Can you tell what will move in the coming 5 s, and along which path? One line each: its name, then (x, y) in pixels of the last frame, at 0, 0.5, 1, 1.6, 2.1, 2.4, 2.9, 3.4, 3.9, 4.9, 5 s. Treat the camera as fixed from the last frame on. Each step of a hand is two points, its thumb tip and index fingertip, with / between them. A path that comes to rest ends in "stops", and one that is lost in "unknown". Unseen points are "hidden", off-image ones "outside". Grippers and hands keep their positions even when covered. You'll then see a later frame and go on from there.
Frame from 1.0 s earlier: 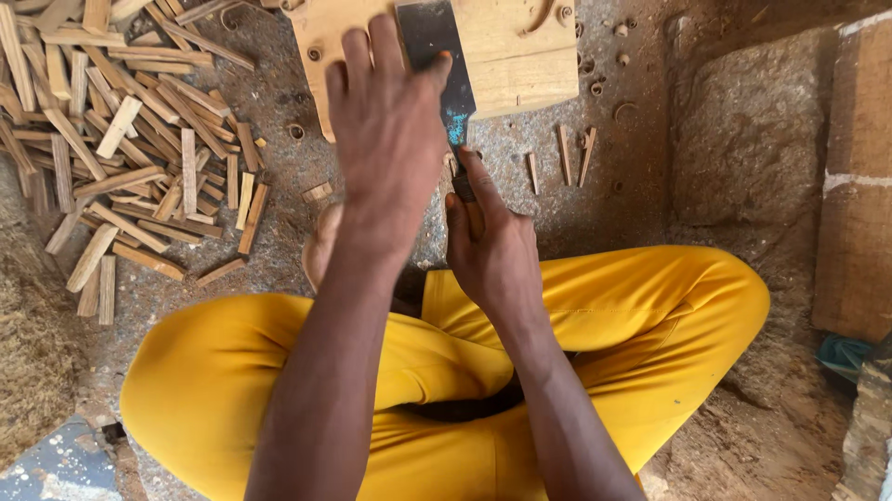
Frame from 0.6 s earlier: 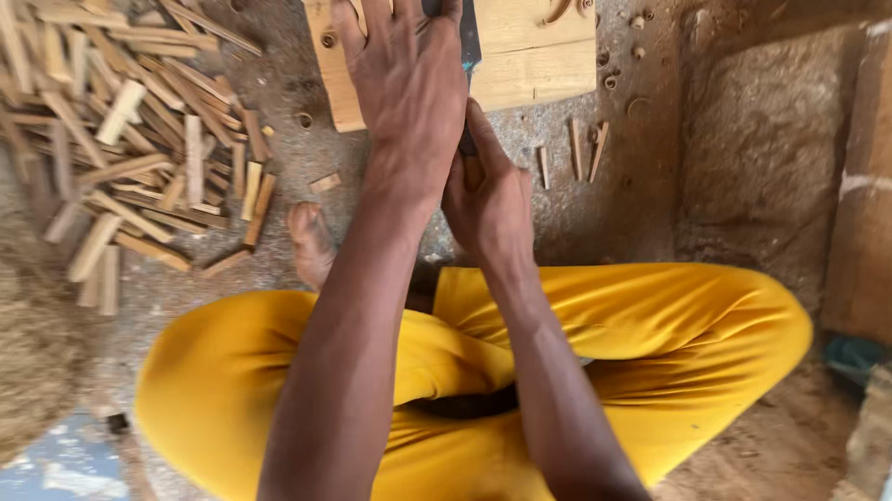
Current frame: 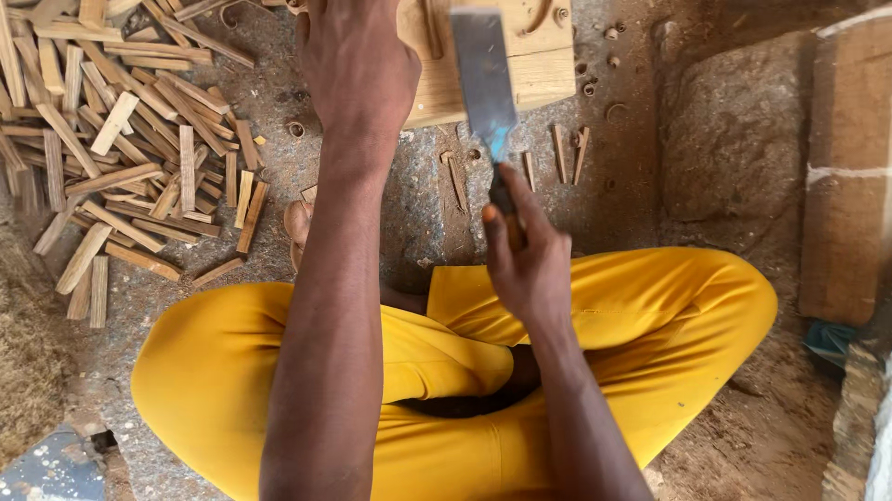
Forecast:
wide flat chisel with wooden handle: (495, 132) (459, 101) (458, 65) (492, 127) (499, 138) (499, 154) (468, 164) (472, 164) (479, 159) (454, 103) (452, 103)
small wooden stick: (432, 28) hidden hidden hidden (438, 19) (446, 38) (446, 46) hidden hidden hidden hidden
left hand: (374, 38)/outside (452, 105)/(453, 72) (437, 69)/(444, 9) (437, 76)/(430, 17) (433, 69)/(434, 32) (414, 65)/(436, 23) (414, 70)/(434, 17) (414, 71)/(434, 18) (417, 72)/(435, 19) (479, 94)/(466, 42) (480, 94)/(465, 40)
right hand: (493, 206)/(512, 166) (469, 201)/(479, 149) (455, 150)/(466, 105) (491, 203)/(512, 163) (497, 216)/(518, 165) (498, 233)/(516, 186) (476, 249)/(490, 200) (479, 246)/(494, 199) (486, 235)/(500, 191) (446, 199)/(460, 194) (448, 190)/(458, 189)

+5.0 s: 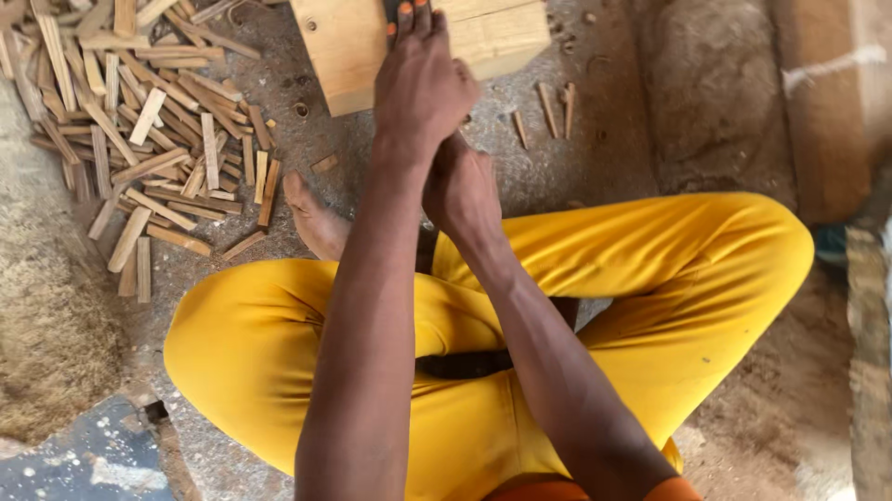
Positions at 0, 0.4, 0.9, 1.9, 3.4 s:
wide flat chisel with wooden handle: (424, 67) (435, 88) (427, 70) (438, 32) (428, 47)
left hand: (452, 56)/(434, 6) (478, 97)/(445, 40) (479, 75)/(441, 19) (405, 34)/(412, 8) (432, 36)/(433, 9)
right hand: (426, 151)/(437, 150) (434, 170)/(442, 171) (435, 152)/(446, 139) (445, 111)/(453, 73) (434, 131)/(440, 99)

